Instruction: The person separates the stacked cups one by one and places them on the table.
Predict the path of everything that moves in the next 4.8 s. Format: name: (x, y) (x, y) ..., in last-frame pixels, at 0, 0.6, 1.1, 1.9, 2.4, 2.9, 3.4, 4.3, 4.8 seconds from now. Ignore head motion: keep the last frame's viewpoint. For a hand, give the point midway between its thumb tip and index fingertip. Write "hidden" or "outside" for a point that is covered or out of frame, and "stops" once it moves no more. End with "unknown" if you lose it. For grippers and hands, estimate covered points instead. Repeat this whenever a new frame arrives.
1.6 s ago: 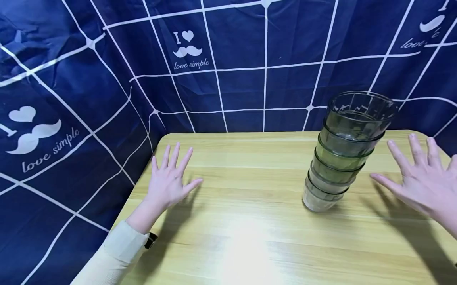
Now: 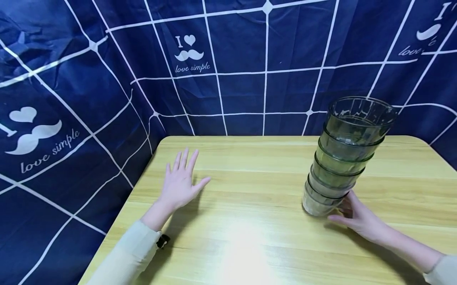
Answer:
smoky gray cup: (358, 126) (358, 126) (358, 126) (357, 127) (360, 124) (357, 105) (320, 97) (245, 144) (231, 153)
left hand: (210, 164) (249, 140) (296, 115) (357, 117) (356, 125) (350, 106) (313, 97) (247, 145) (235, 155)
right hand: (339, 201) (333, 205) stops

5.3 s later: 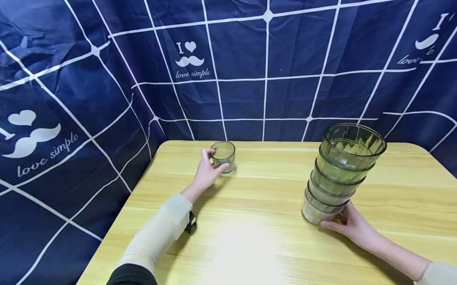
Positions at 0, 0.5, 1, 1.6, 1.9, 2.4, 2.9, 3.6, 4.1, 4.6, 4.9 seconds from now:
smoky gray cup: (351, 151) (351, 151) (351, 151) (351, 151) (351, 151) (351, 151) (353, 151) (354, 150) (354, 146) (335, 116) (303, 118)
left hand: (227, 158) (226, 158) (228, 149) (268, 137) (304, 135) (339, 141) (351, 147) (352, 149) (351, 145) (328, 117) (301, 117)

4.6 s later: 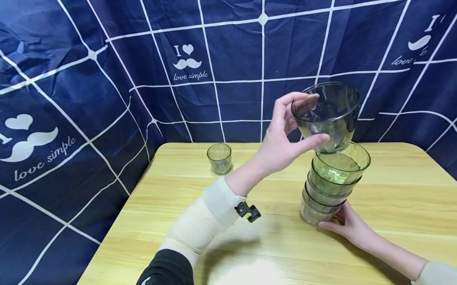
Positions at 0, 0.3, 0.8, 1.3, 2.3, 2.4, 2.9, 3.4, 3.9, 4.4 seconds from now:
smoky gray cup: (327, 116) (297, 119) (263, 139) (256, 153) (250, 157) stops
left hand: (322, 117) (296, 118) (267, 138) (260, 154) (257, 155) (256, 156) (256, 155) (260, 148) (282, 148) (321, 152)

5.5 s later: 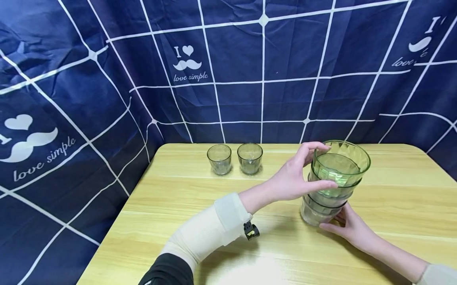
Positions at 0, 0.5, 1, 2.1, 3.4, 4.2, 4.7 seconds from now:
green translucent cup: (340, 167) (339, 167) (339, 166) (291, 140) (284, 161) (281, 163) (281, 163)
left hand: (340, 167) (338, 168) (338, 168) (294, 139) (290, 159) (290, 153) (304, 153)

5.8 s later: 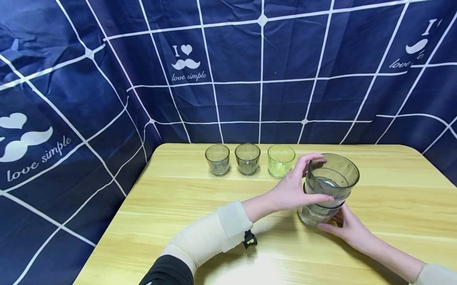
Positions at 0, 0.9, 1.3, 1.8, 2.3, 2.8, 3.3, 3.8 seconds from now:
smoky gray cup: (331, 179) (331, 163) (313, 153) (256, 163) (223, 173) (213, 178) stops
left hand: (336, 178) (332, 163) (314, 155) (262, 165) (228, 175) (217, 179) (219, 181) (217, 169)

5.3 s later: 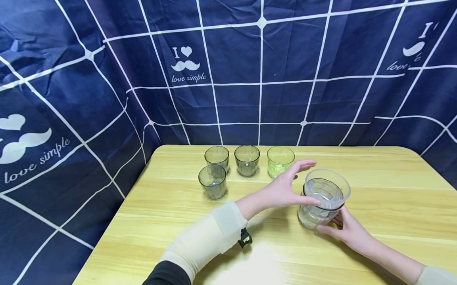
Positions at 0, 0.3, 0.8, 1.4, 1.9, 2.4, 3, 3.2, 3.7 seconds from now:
clear colorless cup: (326, 192) (326, 192) (326, 192) (326, 192) (327, 190) (326, 180) (283, 163) (271, 168) (257, 179)
left hand: (326, 182) (330, 190) (331, 192) (331, 192) (331, 190) (329, 177) (288, 162) (276, 167) (263, 179)

